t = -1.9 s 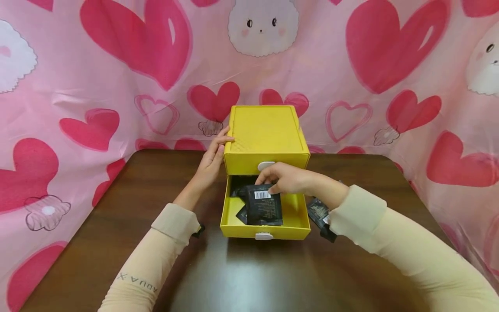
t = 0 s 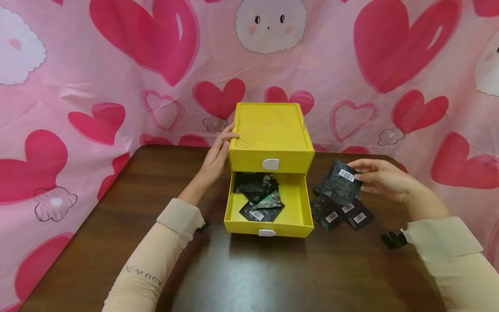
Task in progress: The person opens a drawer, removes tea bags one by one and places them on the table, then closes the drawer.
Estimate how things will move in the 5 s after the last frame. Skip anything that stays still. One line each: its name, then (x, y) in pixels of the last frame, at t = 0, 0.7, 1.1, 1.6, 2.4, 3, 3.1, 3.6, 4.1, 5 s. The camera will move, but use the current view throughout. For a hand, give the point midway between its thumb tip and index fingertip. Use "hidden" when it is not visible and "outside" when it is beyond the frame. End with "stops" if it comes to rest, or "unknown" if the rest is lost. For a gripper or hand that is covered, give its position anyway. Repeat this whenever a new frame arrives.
black tea bag with barcode: (341, 183) (335, 199) (335, 201) (319, 198) stops
black tea bag with barcode: (248, 184) (248, 184) (248, 184) (248, 184) (241, 184) (251, 202) (251, 201) (247, 207) stops
right hand: (352, 172) (345, 191) (348, 189) (325, 170) (240, 187) (239, 192) (240, 191) (239, 198) (235, 195) (241, 190)

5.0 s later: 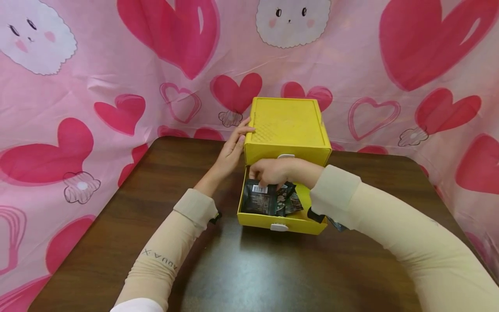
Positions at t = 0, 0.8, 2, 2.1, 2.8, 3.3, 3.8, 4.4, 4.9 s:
black tea bag with barcode: (260, 198) (282, 181) (348, 178) (353, 181) (343, 198) (346, 203) stops
right hand: (255, 185) (281, 166) (357, 165) (362, 168) (351, 187) (347, 174) (333, 153) (278, 175) (253, 184)

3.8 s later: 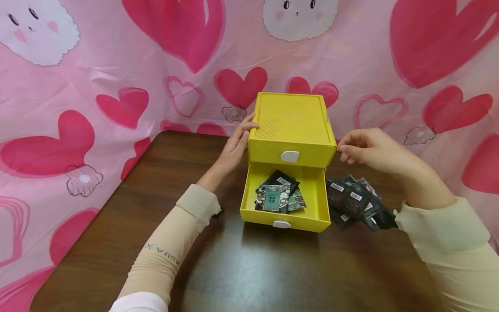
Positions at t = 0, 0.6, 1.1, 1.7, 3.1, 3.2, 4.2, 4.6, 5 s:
teal-label patterned tea bag: (272, 198) (272, 198) (273, 199) (270, 199) (278, 193) (282, 191) (334, 177) (357, 184) (359, 194)
right hand: (340, 150) (284, 172) (258, 180) (260, 185) (273, 178) (276, 175) (337, 157) (361, 166) (365, 181)

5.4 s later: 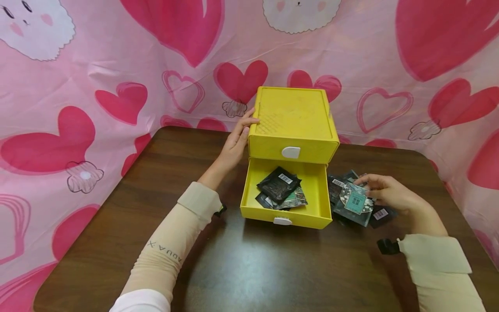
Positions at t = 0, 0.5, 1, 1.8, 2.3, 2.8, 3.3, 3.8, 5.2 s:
teal-label patterned tea bag: (355, 203) (346, 221) stops
black tea bag with barcode: (279, 185) (279, 185) (279, 185) (278, 186) (278, 186) (276, 191) (274, 195) (274, 195) (282, 190)
right hand: (363, 189) (365, 187) (348, 165) (280, 174) (272, 172) (266, 173) (261, 178) (262, 182) (278, 176)

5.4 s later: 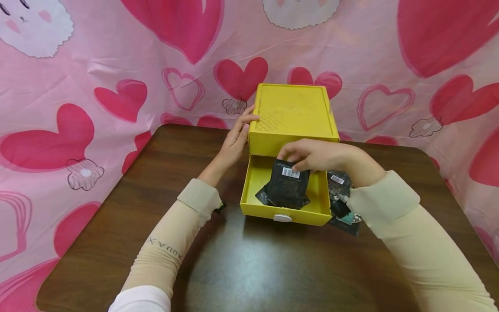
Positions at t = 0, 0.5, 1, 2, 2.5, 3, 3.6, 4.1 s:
black tea bag with barcode: (288, 184) (306, 176) (334, 168) (355, 182) (351, 193) (345, 195) stops
right hand: (285, 168) (309, 158) (344, 154) (369, 175) (362, 186) (367, 180) (346, 155) (301, 155)

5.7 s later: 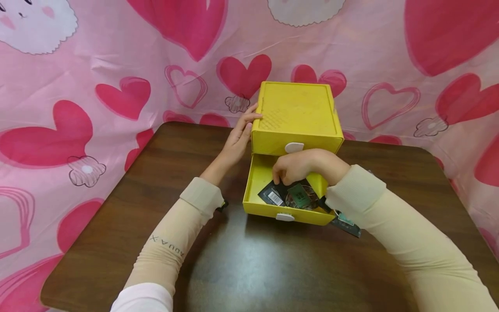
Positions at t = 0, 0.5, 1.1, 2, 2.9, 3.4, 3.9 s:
green-label patterned tea bag: (300, 196) (302, 196) (300, 191) (316, 178) (346, 169) (355, 180) (355, 191)
right hand: (280, 182) (289, 186) (288, 180) (308, 166) (349, 151) (358, 161) (357, 175)

